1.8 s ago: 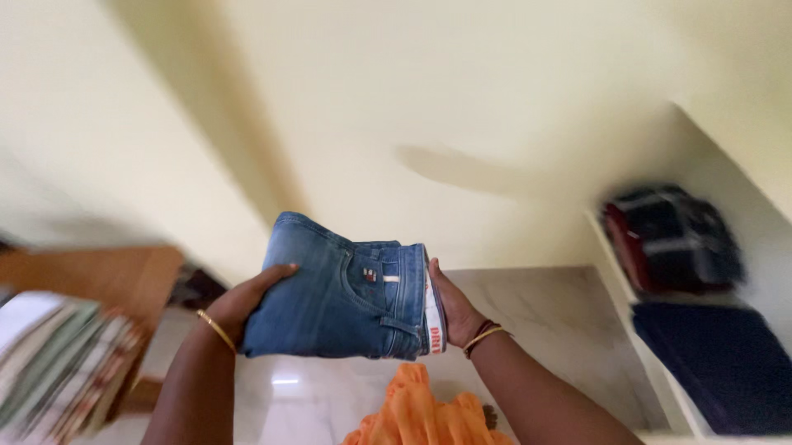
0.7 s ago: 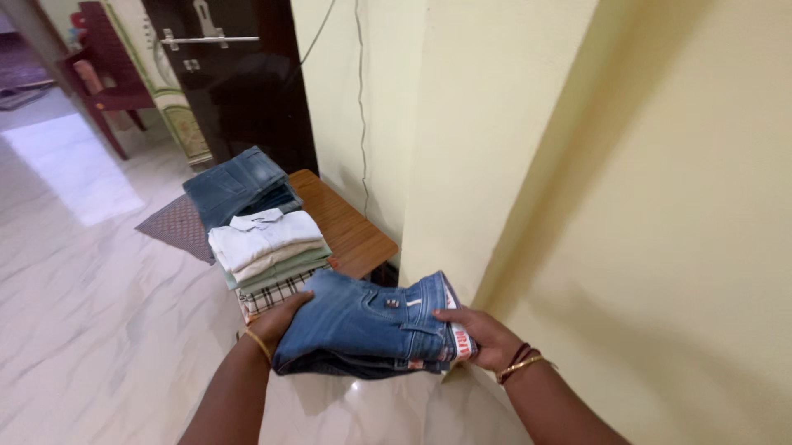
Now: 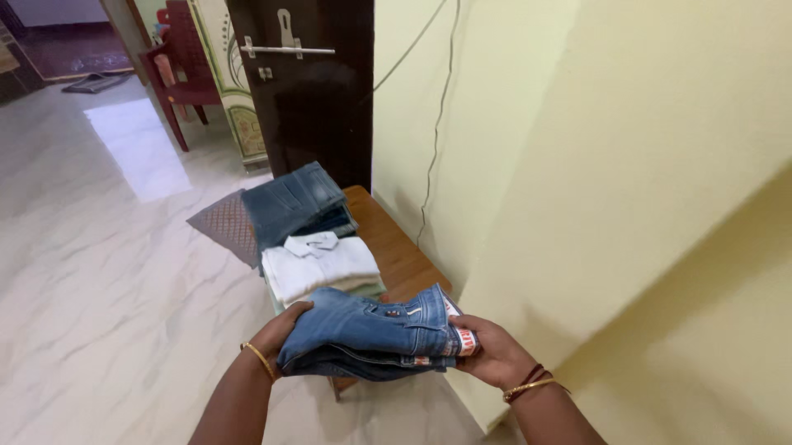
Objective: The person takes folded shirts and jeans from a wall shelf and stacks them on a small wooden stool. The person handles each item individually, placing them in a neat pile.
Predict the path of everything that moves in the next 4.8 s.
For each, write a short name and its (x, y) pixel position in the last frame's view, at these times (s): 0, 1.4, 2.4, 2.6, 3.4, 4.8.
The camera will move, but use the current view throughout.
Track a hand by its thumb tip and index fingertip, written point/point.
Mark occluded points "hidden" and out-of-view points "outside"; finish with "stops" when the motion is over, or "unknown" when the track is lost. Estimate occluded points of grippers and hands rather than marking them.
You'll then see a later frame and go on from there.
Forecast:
blue jeans with white and red waistband: (374, 331) (368, 238) (373, 243) (373, 243) (373, 243) hidden
left hand: (312, 301)/(334, 315) (333, 209)/(339, 209) (342, 209)/(346, 209) (344, 189)/(350, 190) (440, 249)/(452, 252) unknown
right hand: (453, 316)/(437, 319) (406, 257)/(407, 250) (383, 239)/(380, 242) (385, 232)/(381, 233) (482, 398)/(477, 383) unknown

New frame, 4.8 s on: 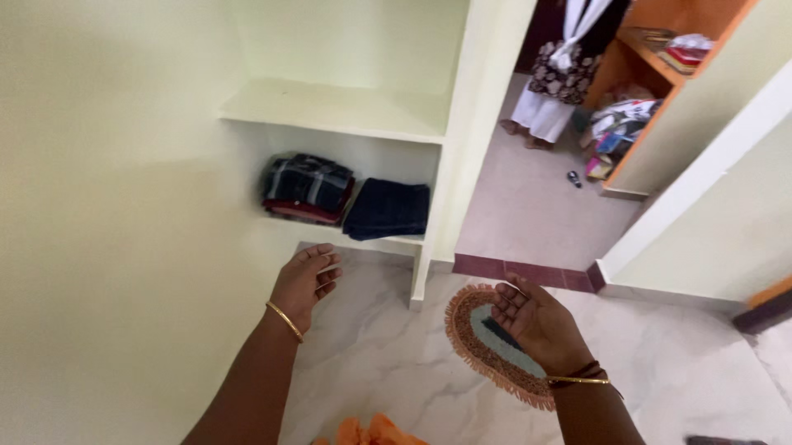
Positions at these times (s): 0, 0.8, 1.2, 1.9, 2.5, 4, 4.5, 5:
plain dark navy jeans: (390, 209) (390, 209) (390, 209) (390, 209) (382, 209) (360, 220) (289, 241) (180, 282)
left hand: (325, 258)/(331, 251) (297, 173)/(301, 172) (317, 179)/(321, 179) (342, 209)/(338, 217) (342, 210)/(339, 219) (355, 180)/(358, 195) (268, 201)/(276, 218) (55, 294)/(103, 266)
right hand: (525, 281)/(511, 282) (425, 198)/(416, 199) (416, 192)/(409, 194) (412, 222)/(406, 227) (401, 196)/(400, 205) (410, 204)/(397, 211) (328, 201)/(322, 221) (207, 188)/(202, 209)

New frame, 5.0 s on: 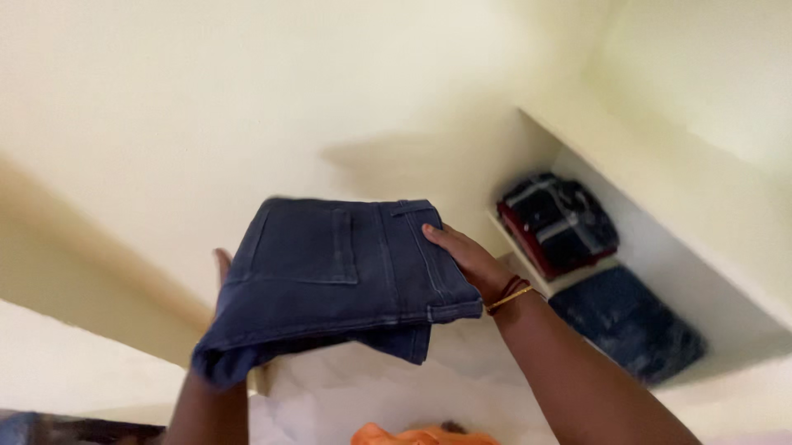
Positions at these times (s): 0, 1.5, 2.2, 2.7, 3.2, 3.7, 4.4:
plain dark navy jeans: (340, 278) outside outside outside outside outside outside
left hand: (220, 249)/(278, 237) outside outside outside outside outside outside
right hand: (425, 221)/(407, 228) outside outside outside outside outside outside

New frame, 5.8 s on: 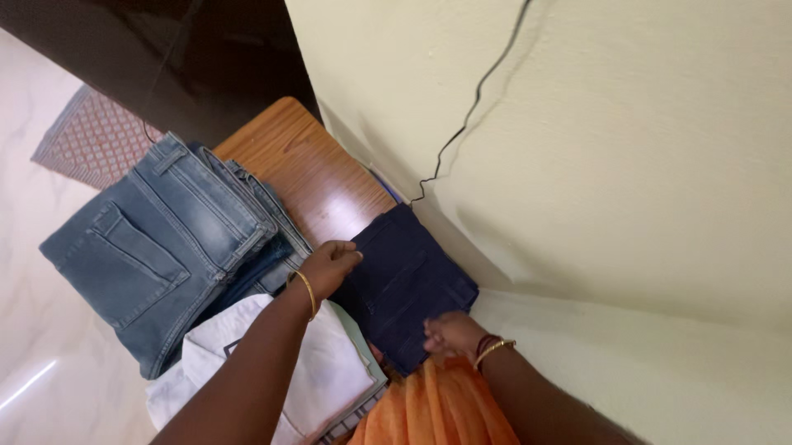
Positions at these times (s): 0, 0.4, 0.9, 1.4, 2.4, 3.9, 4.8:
left hand: (359, 253)/(354, 247) (373, 245)/(374, 239) (495, 301)/(496, 283) outside outside outside outside
right hand: (426, 324)/(429, 339) (456, 296)/(439, 301) outside/(648, 436) outside unknown

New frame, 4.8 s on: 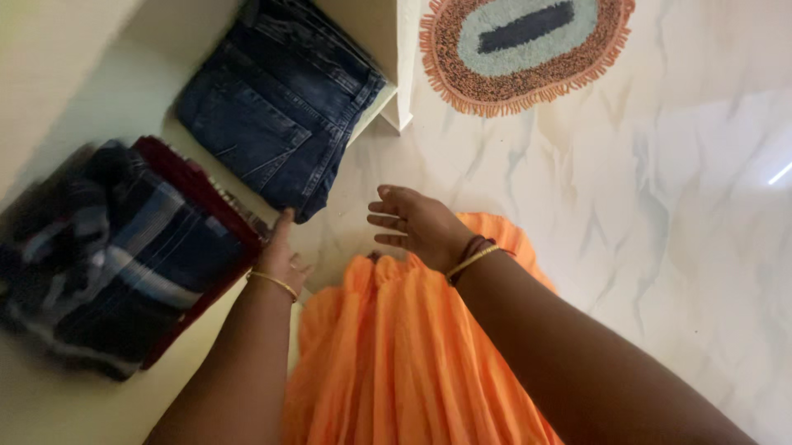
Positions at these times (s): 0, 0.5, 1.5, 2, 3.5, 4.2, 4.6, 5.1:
dark washed jeans with stitched pocket: (280, 105) (283, 108) (392, 183) (620, 220) hidden hidden hidden outside
left hand: (288, 211)/(285, 224) (280, 177)/(303, 202) (354, 206)/(355, 206) (647, 276)/(605, 269) unknown
right hand: (391, 193)/(376, 193) (404, 207)/(383, 208) (498, 174)/(423, 190) (748, 231)/(694, 218) unknown

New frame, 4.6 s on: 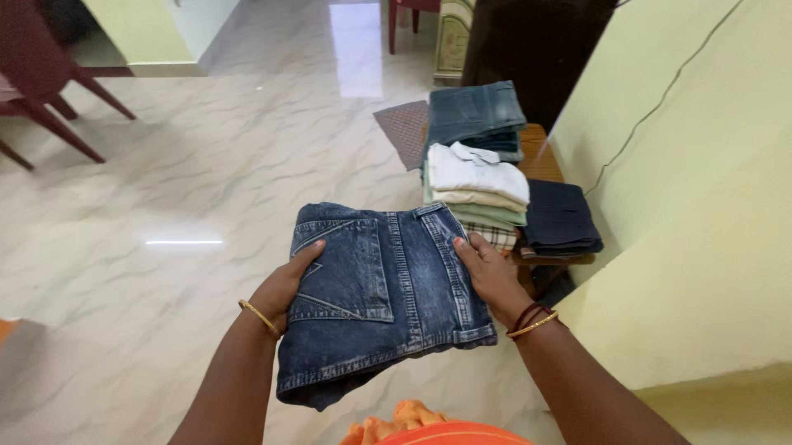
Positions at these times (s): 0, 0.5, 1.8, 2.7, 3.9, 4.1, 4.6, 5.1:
dark washed jeans with stitched pocket: (381, 294) (468, 228) (517, 130) (492, 174) (530, 245) stops
folded white collared shirt: (478, 174) (478, 174) (478, 174) (478, 174) (471, 143) stops
left hand: (321, 242)/(340, 261) (431, 180)/(441, 200) (485, 95)/(491, 101) (469, 140)/(471, 143) (441, 173)/(429, 157) (440, 178)/(429, 165) (456, 149)/(455, 145) (548, 142)/(549, 145)
right hand: (457, 240)/(445, 244) (533, 206)/(516, 216) (556, 142)/(543, 148) (502, 204)/(499, 215) (490, 177)/(488, 187) (493, 183)/(492, 191) (508, 184)/(505, 190) (585, 206)/(578, 206)

